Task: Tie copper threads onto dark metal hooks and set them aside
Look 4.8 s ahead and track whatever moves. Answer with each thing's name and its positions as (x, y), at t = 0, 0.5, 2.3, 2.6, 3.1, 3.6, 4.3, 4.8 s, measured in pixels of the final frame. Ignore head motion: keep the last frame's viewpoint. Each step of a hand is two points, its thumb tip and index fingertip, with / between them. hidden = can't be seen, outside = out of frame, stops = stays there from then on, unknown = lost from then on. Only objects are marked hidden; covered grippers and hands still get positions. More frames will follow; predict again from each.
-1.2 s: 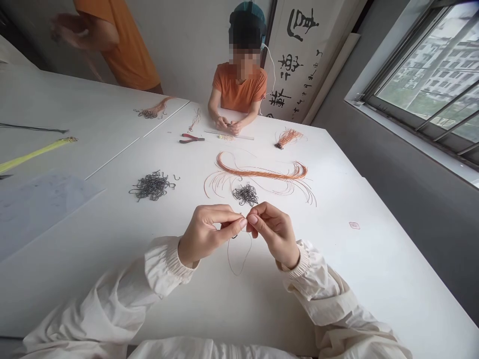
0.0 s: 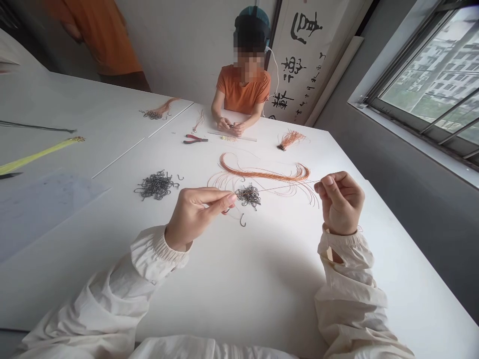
dark metal hook: (226, 210) (227, 211) (223, 212) (230, 219) (239, 217) (247, 216) (242, 221) (244, 219)
thin copper thread: (275, 188) (299, 185) (339, 200) (258, 252) (263, 257) (246, 255) (252, 259) (244, 232)
left hand: (234, 203)/(238, 206) (235, 202)/(239, 205) (235, 201)/(231, 214) (242, 209)/(239, 221) (246, 219)/(247, 229) (245, 220)/(249, 218) (240, 215)/(243, 223) (241, 214)/(239, 223)
right hand: (325, 179)/(325, 186) (373, 174)/(375, 180) unknown

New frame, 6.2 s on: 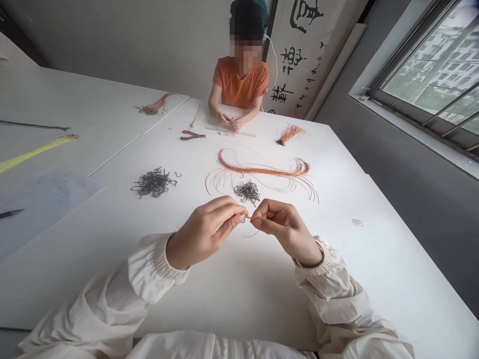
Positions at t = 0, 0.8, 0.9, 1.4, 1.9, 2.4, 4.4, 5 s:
dark metal hook: (244, 219) (252, 224) (251, 224) (248, 222) (244, 220) (246, 223) hidden (342, 184)
thin copper thread: (251, 235) (255, 246) (255, 246) (255, 252) (259, 247) (262, 248) hidden (382, 249)
left hand: (241, 218)/(249, 219) (240, 221)/(250, 224) (240, 222)/(251, 225) (243, 223)/(255, 224) (237, 215)/(247, 219) (239, 221)/(251, 225) (274, 295)/(276, 301) (266, 262)/(269, 268)
right hand: (254, 220)/(258, 225) (259, 232)/(266, 233) (261, 234)/(268, 235) (251, 224)/(252, 230) (259, 224)/(258, 229) (264, 233)/(259, 233) unknown

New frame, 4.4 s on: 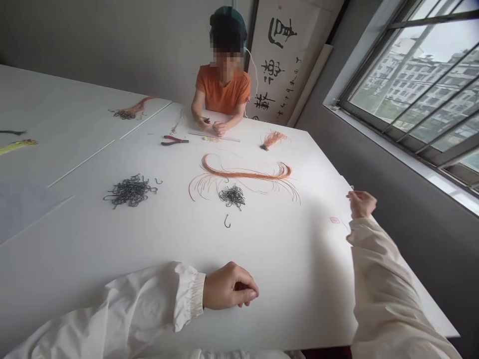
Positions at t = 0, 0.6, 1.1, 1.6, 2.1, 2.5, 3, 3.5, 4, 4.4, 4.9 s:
dark metal hook: (226, 221) (226, 221) (226, 221) (226, 221) (226, 221) (226, 221) (226, 221) (226, 212) (224, 221) (221, 231) (223, 234)
thin copper thread: hidden hidden (235, 175) (213, 210) (201, 201) (187, 198) (202, 203) (217, 209) (225, 219) (227, 223) (228, 225)
left hand: (255, 297)/(258, 304) (248, 266)/(251, 271) (249, 270)/(251, 274) (203, 194)/(213, 203) (149, 165)/(159, 169) (223, 220)/(230, 218) (211, 203)/(213, 206) (216, 209)/(218, 212) (222, 220)/(224, 225) (226, 224)/(228, 232) (226, 228)/(230, 233)

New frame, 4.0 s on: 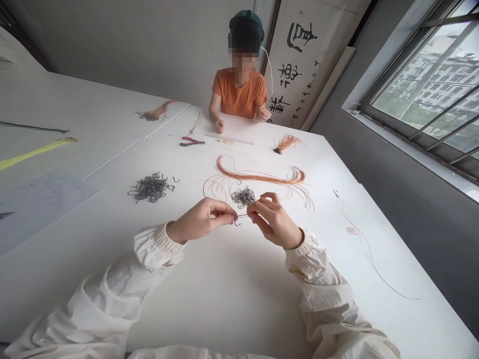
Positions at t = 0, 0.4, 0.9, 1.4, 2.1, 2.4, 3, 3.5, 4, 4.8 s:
dark metal hook: (238, 219) (235, 230) (237, 232) (238, 223) hidden hidden hidden (244, 220) (245, 223) (245, 227)
thin copper thread: (241, 217) (242, 221) (244, 224) (252, 216) (259, 232) (238, 219) (246, 214) (247, 220) (245, 226) (244, 233)
left hand: (238, 218)/(239, 224) (242, 223)/(243, 231) (242, 227)/(245, 232) (242, 217)/(240, 228) (253, 326)/(250, 353) (232, 196)/(240, 196) (244, 210)/(251, 216) (243, 221)/(241, 234) (243, 222)/(242, 233) (243, 225)/(241, 241)
right hand: (255, 213)/(251, 218) (251, 218)/(246, 223) (254, 221)/(247, 226) (262, 198)/(248, 198) (266, 190)/(265, 184) (258, 208)/(261, 172) (248, 216)/(246, 213) (254, 212)/(253, 214) (254, 219)/(250, 220) (254, 225)/(248, 227)

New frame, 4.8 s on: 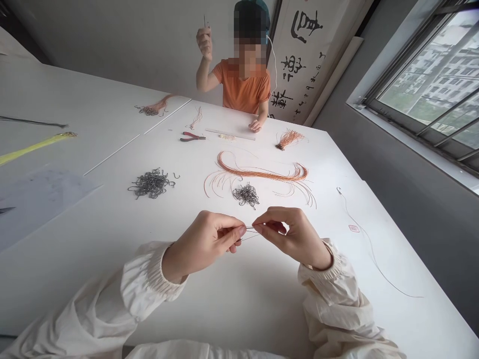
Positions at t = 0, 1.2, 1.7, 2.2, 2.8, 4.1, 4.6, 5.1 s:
dark metal hook: (249, 229) (250, 235) (250, 239) (239, 247) (238, 247) (249, 235) (238, 210) (244, 223)
thin copper thread: (249, 237) hidden hidden hidden hidden (252, 237) (241, 242) (246, 224)
left hand: (248, 229)/(246, 245) (250, 241)/(248, 252) (251, 246)/(249, 249) (248, 239)/(246, 250) (246, 236)/(245, 251) (245, 234)/(244, 248) (236, 213)/(237, 223) (241, 225)/(240, 238)
right hand: (260, 229)/(253, 230) (262, 233)/(257, 235) (261, 238)/(255, 240) (260, 237)/(254, 239) (261, 236)/(253, 237) (263, 232)/(255, 227) (248, 222)/(249, 221) (253, 228)/(251, 228)

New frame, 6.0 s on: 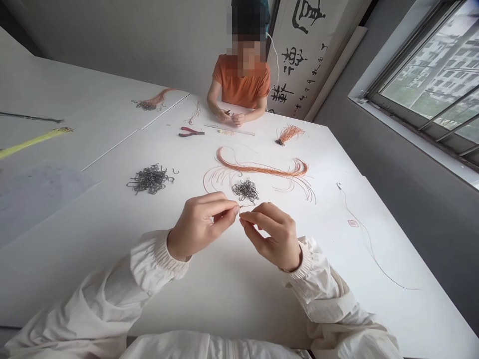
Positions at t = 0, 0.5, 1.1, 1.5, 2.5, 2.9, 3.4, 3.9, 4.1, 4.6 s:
dark metal hook: (240, 207) (248, 223) (240, 209) (235, 227) (241, 204) (242, 208) (244, 213) (235, 225) (238, 228) (242, 227)
thin copper thread: (248, 206) (239, 258) (233, 246) (239, 249) (237, 248) (245, 243) (237, 263) (238, 251) (238, 261) (238, 259)
left hand: (237, 211)/(240, 218) (242, 227)/(249, 233) (236, 213)/(242, 217) (237, 215)/(246, 222) (237, 208)/(241, 216) (242, 218)/(242, 230) (239, 216)/(245, 222) (239, 213)/(244, 220) (241, 211)/(245, 224) (245, 216)/(244, 229)
right hand: (248, 223)/(240, 222) (251, 218)/(251, 217) (247, 215)/(245, 211) (251, 215)/(248, 216) (246, 215)/(246, 215) (250, 217)/(248, 220) (249, 213)/(251, 215) stops

